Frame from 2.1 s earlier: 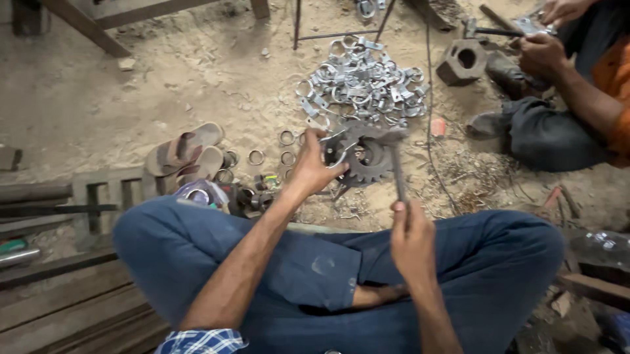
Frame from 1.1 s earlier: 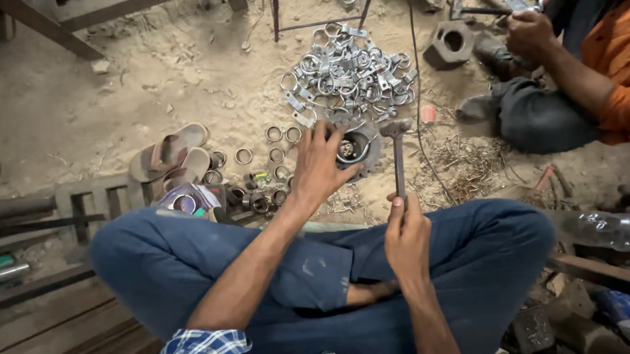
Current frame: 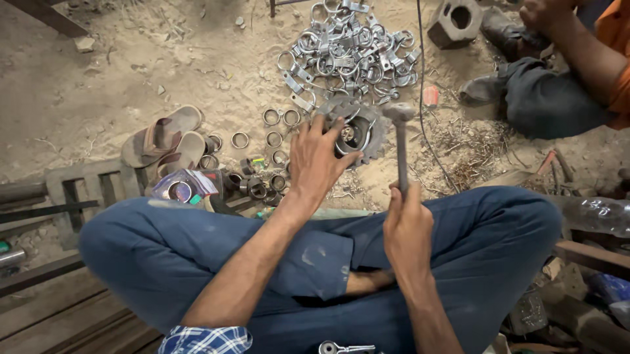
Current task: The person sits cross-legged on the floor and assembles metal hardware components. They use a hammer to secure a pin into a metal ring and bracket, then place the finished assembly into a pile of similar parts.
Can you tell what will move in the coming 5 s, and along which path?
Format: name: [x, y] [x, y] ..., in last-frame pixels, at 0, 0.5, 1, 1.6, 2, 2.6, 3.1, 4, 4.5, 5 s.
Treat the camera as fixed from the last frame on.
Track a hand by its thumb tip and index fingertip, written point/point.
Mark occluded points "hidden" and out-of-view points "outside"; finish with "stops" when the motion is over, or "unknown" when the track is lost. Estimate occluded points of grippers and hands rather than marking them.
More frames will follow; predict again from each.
hammer: [402, 149] [410, 156] [408, 154] [390, 158] [393, 157] [387, 161] [394, 160] [373, 157] [399, 158] [403, 163]
silver ring clamp: [352, 138] [348, 135] [346, 137] [344, 135] [343, 137] [345, 136] [346, 136] [342, 131] [344, 127] [345, 152]
left hand: [359, 157]/[340, 120] [355, 155]/[345, 136] [339, 136]/[334, 117] [343, 157]/[335, 120] [340, 157]/[331, 118] [350, 156]/[332, 120] [347, 154]/[332, 120] [340, 149]/[326, 126] [342, 133]/[341, 127] [327, 169]/[334, 160]
right hand: [394, 190]/[395, 189] [403, 193]/[396, 193] [404, 194]/[397, 194] [394, 199]/[390, 197] [393, 198]/[389, 197] [391, 199]/[387, 196] [394, 201]/[394, 197] [379, 194]/[379, 196] [397, 198]/[390, 198] [401, 203]/[393, 203]

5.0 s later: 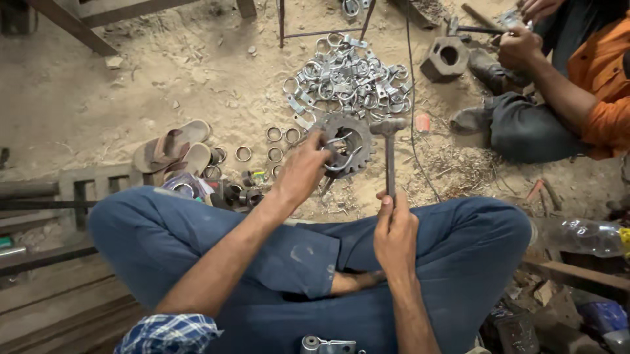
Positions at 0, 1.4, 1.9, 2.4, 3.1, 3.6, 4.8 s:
silver ring clamp: [340, 153] [346, 148] [342, 151] [342, 148] [337, 145] [340, 141] [337, 137]
left hand: [323, 168]/[329, 160] [349, 171]/[333, 145] [331, 146]/[327, 134] [345, 167]/[331, 131] [335, 158]/[332, 121] [328, 158]/[337, 123] [337, 155]/[330, 118]
right hand: [387, 196]/[381, 198] [379, 192]/[377, 194] [384, 193]/[381, 192] [381, 191]/[378, 190] [381, 192]/[378, 193] [378, 191]/[374, 191] [369, 197]/[373, 197]

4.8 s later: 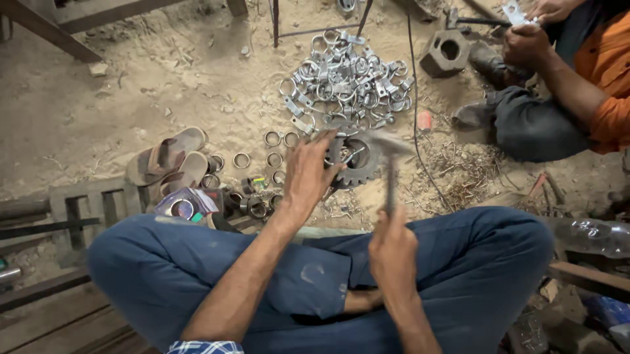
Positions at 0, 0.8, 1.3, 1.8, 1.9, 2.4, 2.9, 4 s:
hammer: [391, 177] [392, 173] [399, 175] [397, 176] [396, 176] [389, 176] [390, 176] [353, 168]
silver ring clamp: [344, 150] [338, 154] [330, 139] [325, 148] [325, 150] [332, 169] [337, 169] [352, 176]
left hand: [344, 169]/[336, 131] [344, 170]/[326, 135] [345, 154]/[329, 126] [354, 152]/[325, 145] [357, 152]/[328, 141] [364, 165]/[330, 164] [364, 169]/[335, 161] [369, 198]/[351, 183]
right hand: [380, 215]/[383, 214] [391, 213]/[384, 212] [395, 212]/[388, 211] [395, 213]/[387, 210] [394, 212]/[386, 210] [388, 214]/[383, 209] [392, 219]/[382, 208] [370, 216]/[376, 196]

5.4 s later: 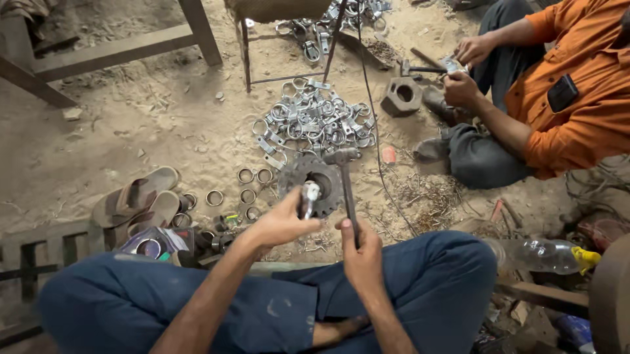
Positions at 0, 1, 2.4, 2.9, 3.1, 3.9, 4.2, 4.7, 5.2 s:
hammer: [348, 191] [335, 192] [355, 205] [348, 195] [337, 200] [323, 204] [329, 190] [316, 206] [319, 226]
silver ring clamp: [310, 198] [292, 190] [295, 192] [291, 178] [297, 180] [298, 184] [285, 160] [274, 171] [279, 169]
left hand: [320, 221]/[317, 194] [278, 201]/[277, 202] [289, 200]/[279, 183] [297, 191]/[286, 165] [281, 186]/[285, 182] [281, 192]/[283, 196] [287, 175]/[280, 168] [259, 152]/[262, 173] [263, 152]/[286, 149]
right hand: [345, 222]/[338, 229] [340, 224]/[338, 229] [333, 238]/[332, 242] [339, 234]/[334, 239] [334, 236]/[330, 240] [324, 239]/[326, 242] [335, 226]/[340, 210] [327, 233]/[332, 208] [321, 287]/[319, 270]

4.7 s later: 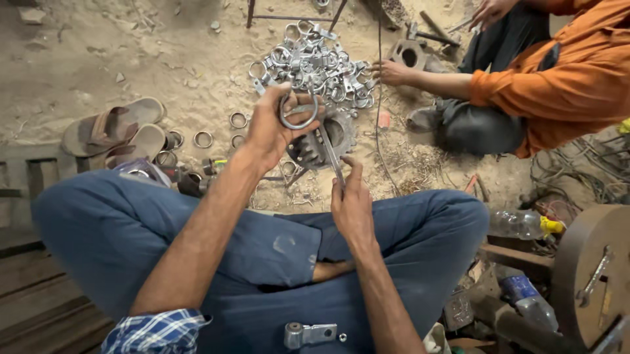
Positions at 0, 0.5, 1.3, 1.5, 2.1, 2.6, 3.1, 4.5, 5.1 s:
hammer: [330, 152] [340, 180] stops
silver ring clamp: [298, 108] [296, 110] [307, 114] [312, 137] [334, 162] [338, 165] [335, 171] [317, 136] [320, 144]
silver hinge bracket: [310, 334] [310, 334] [345, 222] [357, 153] [378, 151] [373, 154] [374, 157] [318, 88] [331, 98]
small silver nut: [343, 337] [343, 337] [343, 337] hidden hidden hidden hidden [350, 300] hidden
left hand: [286, 85]/[287, 108] [284, 88]/[306, 90] [310, 118]/[305, 89] [324, 140]/[330, 113] [351, 157]/[357, 147] [353, 169]/[355, 158] [351, 163]/[353, 160] [308, 106]/[321, 92] [314, 109]/[329, 112]
right hand: [338, 180]/[347, 156] [335, 226]/[333, 211] [344, 230]/[350, 229] [363, 157]/[366, 158] [379, 147]/[376, 145] [367, 152]/[366, 149] [369, 151]/[368, 146] [358, 299]/[355, 296] [348, 242]/[331, 233]

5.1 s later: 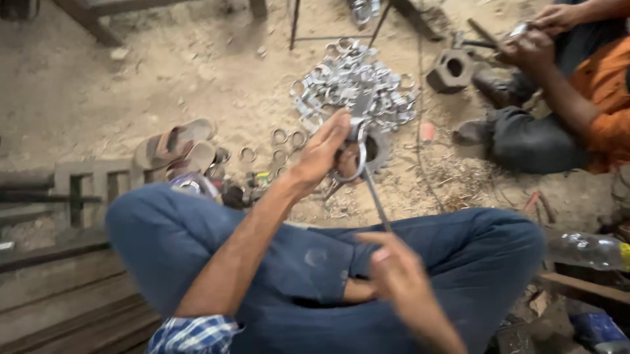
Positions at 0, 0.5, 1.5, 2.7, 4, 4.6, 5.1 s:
silver ring clamp: [350, 157] [353, 161] [350, 167] [356, 169] [365, 158] [362, 159] [355, 154]
silver hinge bracket: [360, 111] [364, 113] [355, 120] [368, 128] [377, 130] [368, 132] [366, 134]
thin silver bolt: hidden hidden hidden [389, 149] [379, 151] [371, 148] [366, 156]
left hand: [344, 123]/[359, 125] [353, 121]/[365, 130] [346, 131]/[353, 124] [354, 135]/[366, 140] [377, 152]/[370, 138] [366, 153]/[361, 142] [371, 158]/[358, 145]
right hand: [381, 258]/[363, 248] [337, 299]/[323, 307] [345, 310]/[342, 307] [387, 157]/[391, 149] [384, 157]/[385, 149] [380, 160]/[381, 152] [365, 163]/[363, 156]

